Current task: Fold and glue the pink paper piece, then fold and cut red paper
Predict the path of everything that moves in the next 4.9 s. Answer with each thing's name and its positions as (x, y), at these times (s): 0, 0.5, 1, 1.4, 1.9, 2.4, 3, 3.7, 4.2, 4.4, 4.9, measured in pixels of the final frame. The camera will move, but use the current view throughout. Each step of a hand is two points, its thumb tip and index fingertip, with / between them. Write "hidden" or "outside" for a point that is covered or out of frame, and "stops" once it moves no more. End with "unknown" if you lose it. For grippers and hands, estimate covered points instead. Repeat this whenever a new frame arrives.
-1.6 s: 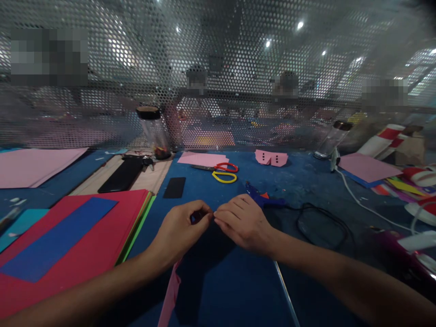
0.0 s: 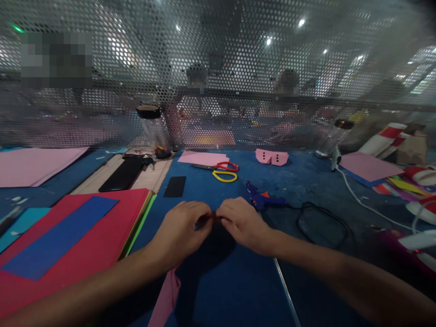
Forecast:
pink paper glasses: (167, 298) (164, 295) (170, 287) (181, 273) (181, 258) (188, 238) (194, 230) stops
left hand: (208, 218)/(210, 225) (209, 218)/(211, 223) (210, 212)/(212, 219) (198, 203)/(200, 206) (181, 199)/(186, 204) (168, 209)/(179, 204) (165, 215)/(173, 215) (162, 214)/(170, 210) (164, 211)/(170, 210) (161, 211)/(168, 209) (164, 212)/(171, 213)
right hand: (222, 217)/(216, 221) (219, 220)/(217, 221) (218, 214)/(215, 217) (211, 259)/(210, 245) (204, 305)/(205, 288) (222, 232)/(222, 232) (227, 215)/(219, 215) (233, 204)/(225, 201) (230, 209)/(222, 208) stops

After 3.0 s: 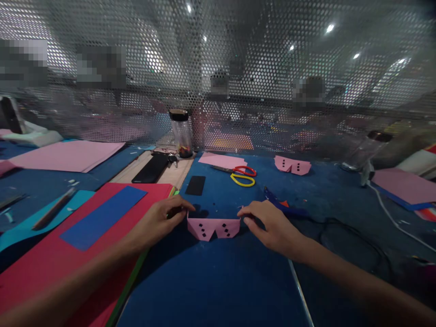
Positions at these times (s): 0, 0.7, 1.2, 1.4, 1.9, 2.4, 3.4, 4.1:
pink paper glasses: (214, 228) (214, 227) (214, 227) (214, 227) (214, 228) (215, 231) (220, 234) (222, 239)
left hand: (189, 210)/(195, 211) (186, 208)/(192, 206) (188, 207)/(192, 206) (185, 206)/(190, 205) (188, 207)/(193, 210) (188, 209)/(191, 211) (194, 211)/(196, 212) (196, 215)/(197, 216)
right hand: (246, 219)/(239, 217) (252, 209)/(244, 204) (249, 213)/(241, 211) (249, 213)/(240, 212) (248, 215)/(240, 213) (248, 215)/(239, 213) (237, 224)/(232, 226) (236, 228)/(235, 232)

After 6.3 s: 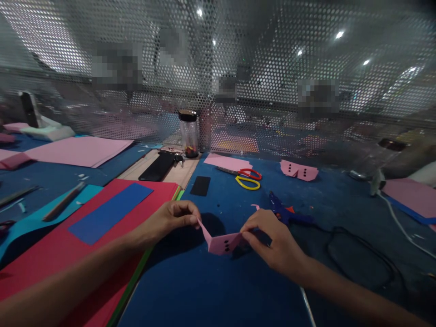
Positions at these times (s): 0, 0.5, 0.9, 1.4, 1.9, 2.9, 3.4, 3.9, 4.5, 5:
pink paper glasses: (228, 243) (225, 244) (223, 246) (219, 271) (217, 294) (218, 297) (215, 295) (214, 291) (216, 288) (217, 281)
left hand: (200, 218)/(198, 222) (199, 216)/(199, 220) (198, 215)/(199, 213) (205, 208)/(209, 207) (249, 223)/(250, 226) (237, 224)/(239, 226) (239, 223)/(239, 228) stops
right hand: (246, 232)/(244, 236) (245, 237)/(243, 242) (244, 240)/(241, 243) (240, 259)/(237, 260) (240, 279)/(234, 280) (238, 281)/(234, 278) (239, 277)/(234, 274) (239, 273)/(234, 272) (239, 274)/(234, 271) (241, 266)/(236, 268)

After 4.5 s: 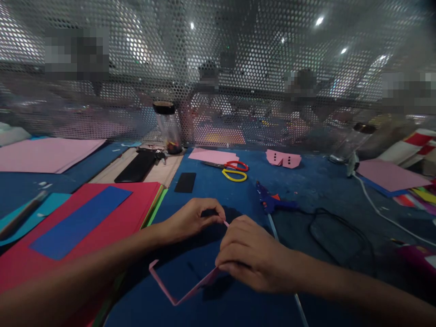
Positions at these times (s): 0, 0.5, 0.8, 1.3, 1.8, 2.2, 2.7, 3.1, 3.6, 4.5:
pink paper glasses: (201, 285) (202, 278) (201, 279) (206, 265) (216, 231) (217, 229) (223, 226) stops
left hand: (224, 219)/(225, 222) (225, 220)/(226, 223) (224, 218)/(224, 221) (220, 202)/(226, 202) (182, 188)/(184, 190) (189, 204)/(194, 202) (189, 206)/(194, 206) (189, 207)/(196, 209) (190, 210)/(197, 210) (195, 214)/(203, 211)
right hand: (224, 267)/(219, 266) (225, 260)/(221, 262) (225, 261)/(222, 263) (227, 253)/(223, 253) (232, 224)/(229, 228) (232, 222)/(230, 224) (241, 209)/(233, 209) (247, 199)/(244, 203) (244, 202)/(239, 207) (242, 205)/(238, 211)

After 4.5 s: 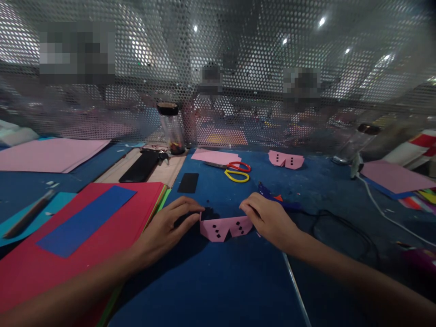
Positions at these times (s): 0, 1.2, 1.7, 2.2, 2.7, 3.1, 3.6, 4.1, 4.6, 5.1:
pink paper glasses: (228, 227) (225, 221) (275, 161) (290, 155) (285, 157) (286, 158) stops
blue paper strip: (89, 219) (89, 219) (89, 219) (89, 219) (89, 219) (89, 219) (89, 219) (89, 219) (89, 219) (71, 227)
left hand: (199, 214)/(206, 211) (189, 202)/(193, 193) (191, 203)/(192, 194) (193, 207)/(192, 197) (193, 207)/(193, 198) (195, 207)/(195, 199) (194, 207)/(193, 199) (194, 208)/(194, 200) (185, 204)/(191, 193) (134, 206)/(125, 190)
right hand: (245, 206)/(241, 211) (246, 213)/(244, 217) (294, 157)/(289, 161) (301, 150)/(300, 146) (293, 154)/(293, 150) (294, 156)/(295, 152) (292, 157)/(293, 153) (298, 148)/(299, 142) (277, 209)/(267, 208) (274, 219)/(264, 218)

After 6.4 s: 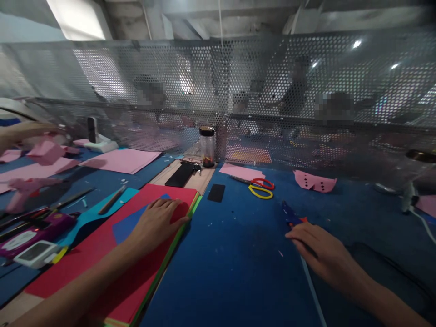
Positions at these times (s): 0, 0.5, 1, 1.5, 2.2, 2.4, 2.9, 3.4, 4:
red paper sheet: (129, 247) (133, 247) (135, 246) (131, 257) (111, 249) (125, 247) (157, 240) (196, 233) (201, 268)
blue paper strip: (136, 219) (136, 218) (127, 215) hidden hidden hidden (172, 208) stops
left hand: (187, 215)/(182, 203) (186, 215)/(186, 206) (181, 209)/(181, 209) (166, 199)/(166, 197) (137, 184)/(137, 185) unknown
right hand: (296, 240)/(286, 236) (297, 242)/(285, 238) (297, 242)/(286, 237) (298, 241)/(287, 236) (300, 240)/(289, 234) (299, 241)/(288, 234) (305, 230)/(296, 225) (312, 233)/(304, 220) (317, 229)/(308, 218)

